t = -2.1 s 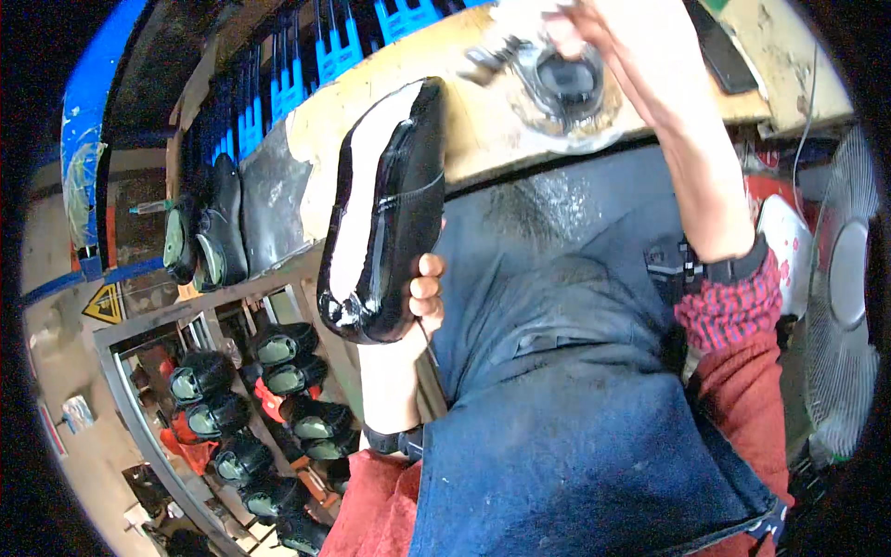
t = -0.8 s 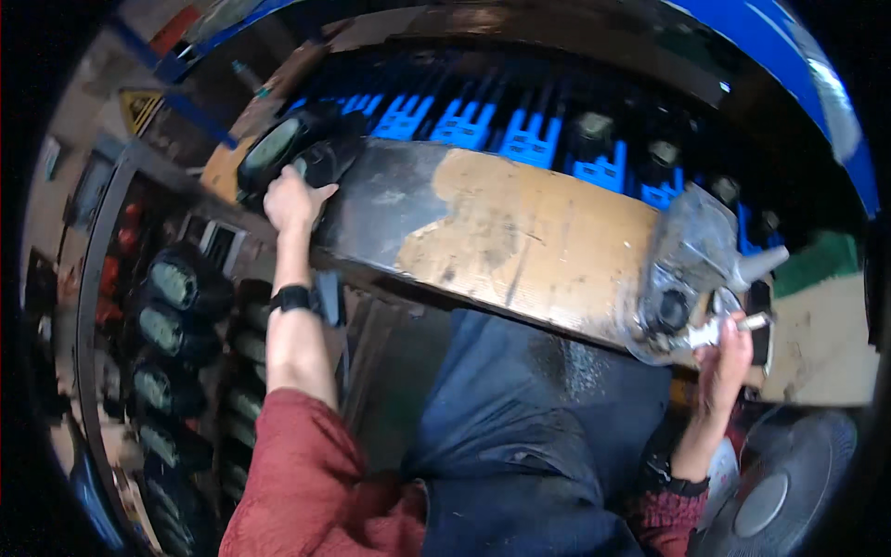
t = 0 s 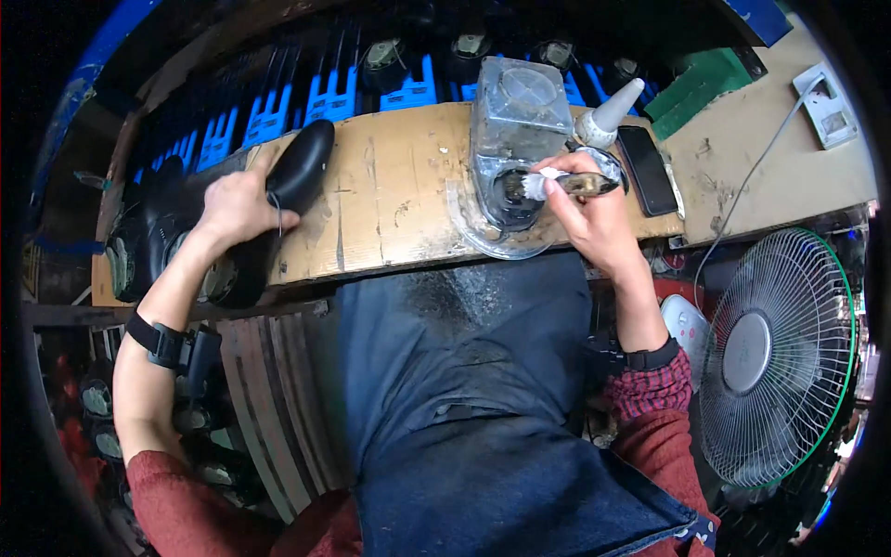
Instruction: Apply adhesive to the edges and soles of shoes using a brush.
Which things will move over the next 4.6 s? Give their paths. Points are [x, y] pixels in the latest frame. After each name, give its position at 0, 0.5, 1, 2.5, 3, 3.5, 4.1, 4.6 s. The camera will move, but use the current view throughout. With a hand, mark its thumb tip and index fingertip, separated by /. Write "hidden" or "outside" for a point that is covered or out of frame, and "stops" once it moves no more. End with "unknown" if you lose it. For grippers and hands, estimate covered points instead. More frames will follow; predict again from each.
glue brush with cloth-wrapped handle: [557, 185] [552, 214] [432, 233] [523, 460] [496, 202] [478, 284] [590, 186] [397, 152]
black leather shoe: [276, 209] [380, 321] [380, 333] [365, 298] [386, 316] [376, 300] [408, 284] [419, 290]
left hand: [292, 214]/[271, 142] [365, 317]/[348, 307] [365, 362]/[338, 304] [373, 298]/[339, 225] [393, 399]/[392, 295] [364, 337]/[394, 278] [358, 309]/[411, 298] [378, 315]/[416, 305]
right hand: [547, 186]/[548, 171] [559, 196]/[548, 199] [424, 209]/[431, 223] [480, 456]/[483, 426] [517, 163]/[505, 168] [437, 301]/[445, 276] [572, 178]/[575, 180] [379, 153]/[405, 157]

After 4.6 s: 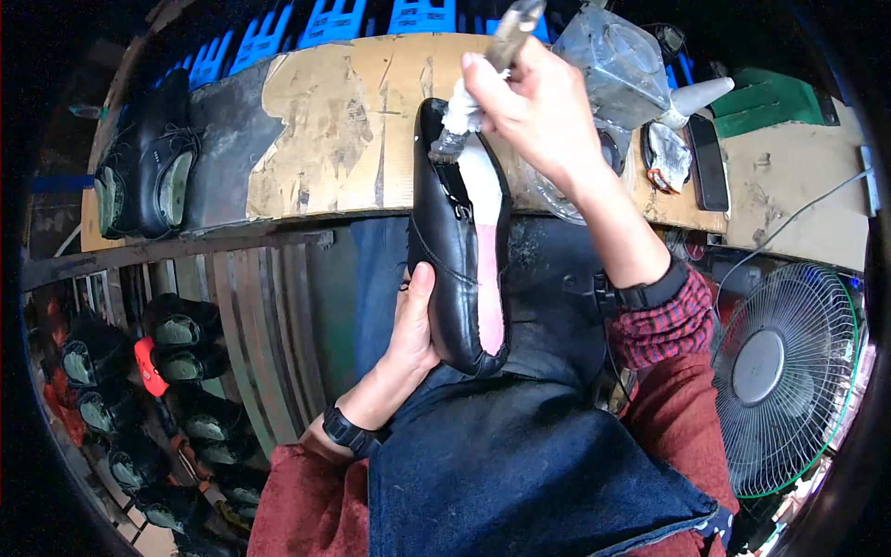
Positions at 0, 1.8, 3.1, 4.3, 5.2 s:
glue brush with cloth-wrapped handle: [484, 77] [621, 262] [619, 43] [669, 194] [683, 190]
black leather shoe: [462, 240] [389, 264] [453, 246] outside outside
left hand: [416, 265]/[454, 256] [379, 235]/[449, 230] [449, 310]/[409, 251] outside outside
right hand: [466, 72]/[488, 85] [622, 320]/[609, 270] [630, 29]/[608, 34] [678, 178]/[671, 184] [677, 179]/[672, 183]

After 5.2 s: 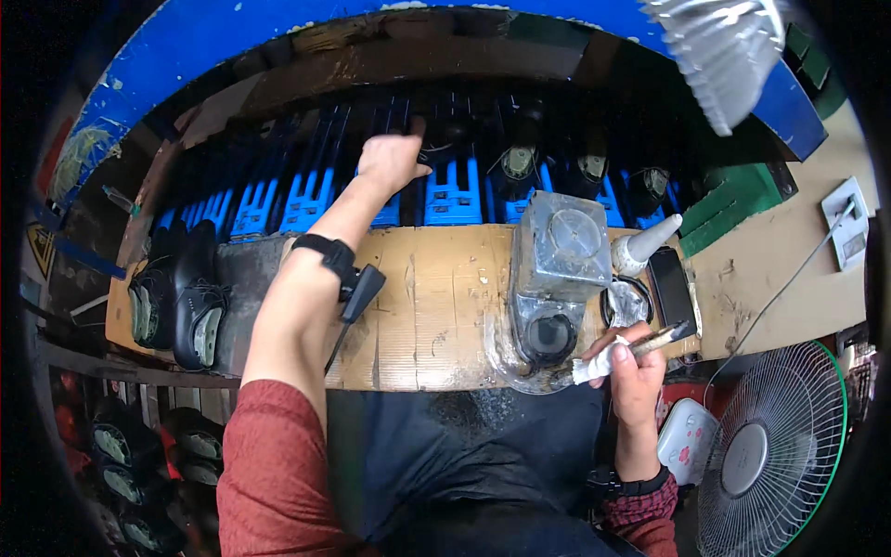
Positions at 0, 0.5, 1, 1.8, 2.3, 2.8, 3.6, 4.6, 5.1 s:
glue brush with cloth-wrapped handle: [624, 354] [614, 344] [590, 330] [611, 337] [473, 347] [450, 287] [526, 542] [542, 473] [540, 400]
black leather shoe: [440, 132] [411, 198] stops
black leather shoe: [199, 299] [194, 283] [327, 316] [327, 366] [411, 450] [411, 446] [420, 447] [426, 429] [414, 436]
left hand: [430, 169]/[416, 119] [220, 314]/[180, 283] [295, 356]/[291, 294] [382, 361]/[342, 298] [397, 456]/[379, 416] [398, 471]/[379, 419] [407, 420]/[392, 402] [419, 501]/[430, 426] [386, 400]/[419, 392]
right hand: [616, 347]/[616, 348] [624, 328]/[620, 332] [577, 332]/[584, 320] [611, 323]/[609, 325] [460, 326]/[465, 337] [444, 264]/[449, 281] [503, 542]/[511, 523] [555, 477]/[558, 440] [519, 394]/[524, 390]

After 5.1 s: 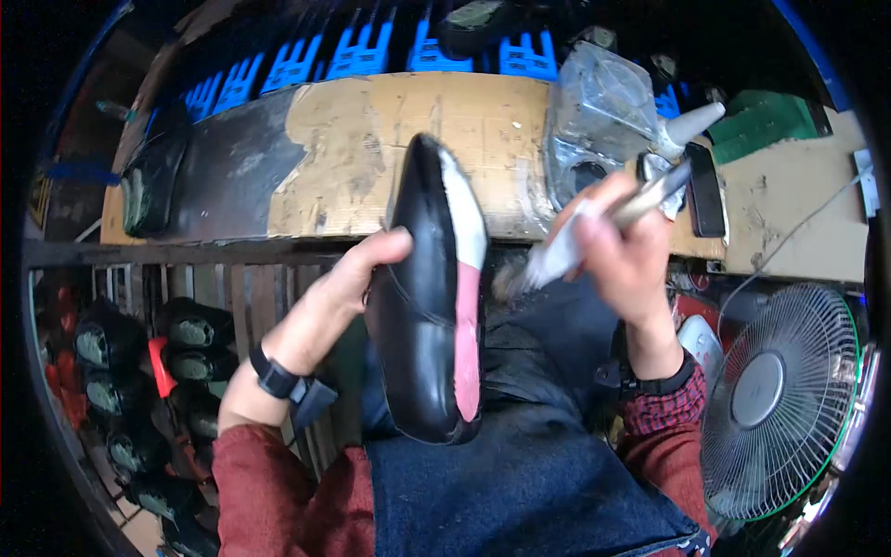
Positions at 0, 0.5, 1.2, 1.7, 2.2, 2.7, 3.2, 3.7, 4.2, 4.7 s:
glue brush with cloth-wrapped handle: [592, 233] [658, 203] [513, 218] [553, 317] [441, 339] [508, 299] [527, 211] [556, 287] [614, 157] [599, 172]
black leather shoe: [429, 290] [453, 258] [456, 262] [444, 255] [412, 334] [358, 312] [356, 266] [443, 251] [446, 255] [439, 237]
left hand: [402, 237]/[438, 239] [408, 277]/[457, 270] [407, 278]/[467, 266] [410, 258]/[462, 253] [398, 266]/[425, 247] [391, 267]/[435, 259] [403, 262]/[455, 266] [414, 245]/[459, 230] [433, 280]/[430, 248] [432, 291]/[412, 240]
right hand: [569, 221]/[574, 220] [649, 184]/[650, 189] [495, 211]/[506, 209] [510, 335]/[532, 328] [473, 413]/[495, 325] [555, 372]/[544, 317] [542, 245]/[515, 231] [533, 260]/[517, 266] [608, 135]/[593, 139] [587, 163]/[585, 158]

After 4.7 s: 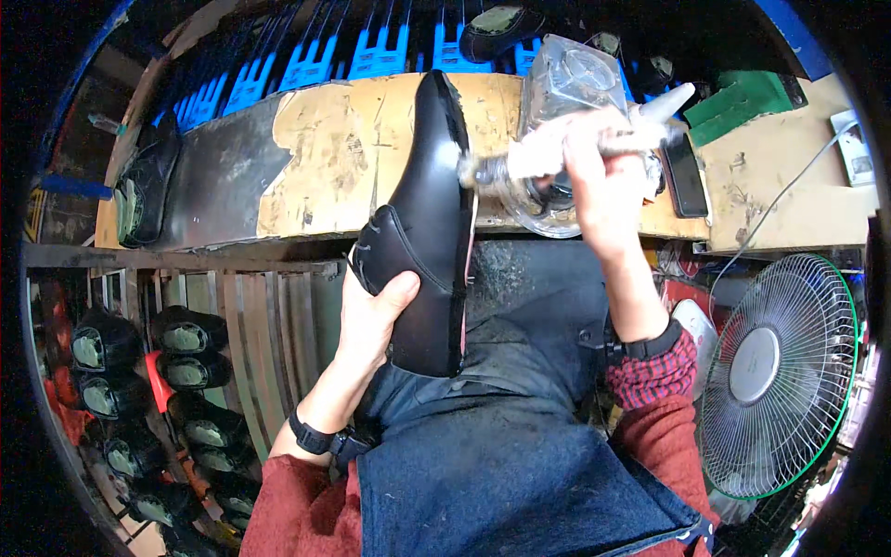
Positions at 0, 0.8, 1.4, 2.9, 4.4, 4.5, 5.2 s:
glue brush with cloth-wrapped handle: [568, 152] [650, 190] [633, 183] [494, 164] [570, 432] [570, 442] [603, 170]
black leather shoe: [422, 230] [389, 3] [402, 29] stops
black leather shoe: [146, 188] [146, 188] [161, 172] [398, 296] [411, 303] [410, 302] [426, 284]
left hand: [414, 277]/[394, 232] [424, 33]/outside [168, 168]/[133, 165] [367, 289]/[369, 277] [389, 267]/[379, 238] [391, 266]/[379, 230] [418, 380]/[434, 256]
right hand: [556, 144]/[554, 139] [653, 174]/[650, 180] [638, 167]/[633, 166] [491, 145]/[489, 150] [508, 429]/[547, 415] [513, 438]/[554, 428] [599, 146]/[593, 131]

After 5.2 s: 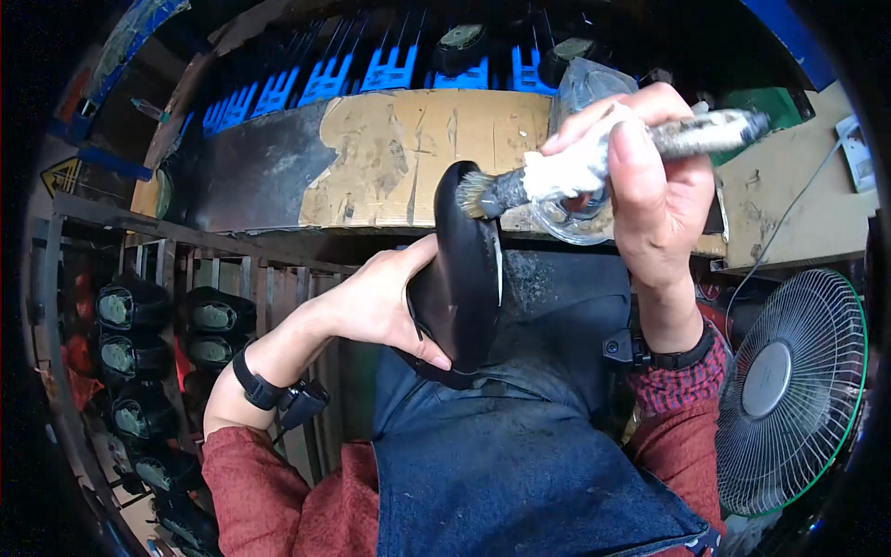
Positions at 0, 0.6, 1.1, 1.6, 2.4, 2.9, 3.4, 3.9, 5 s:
glue brush with cloth-wrapped handle: [606, 160] [602, 232] [645, 199] [502, 123] [525, 231] [429, 257] [502, 212] [549, 237] [568, 118]
black leather shoe: [457, 272] [451, 280] [455, 250] [452, 256] [451, 254] [382, 327] [388, 279] [439, 244] [407, 215]
left hand: [441, 362]/[465, 249] [427, 217]/[462, 237] [412, 279]/[449, 275] [413, 288]/[448, 284] [410, 252]/[457, 247] [367, 263]/[420, 263] [393, 248]/[463, 257] [408, 247]/[449, 241] [394, 231]/[444, 241]
right hand: [600, 140]/[597, 131] [584, 210]/[589, 207] [637, 182]/[637, 186] [492, 101]/[500, 121] [484, 256]/[503, 239] [495, 338]/[492, 272] [511, 293]/[493, 241] [590, 215]/[534, 221] [578, 145]/[570, 132]

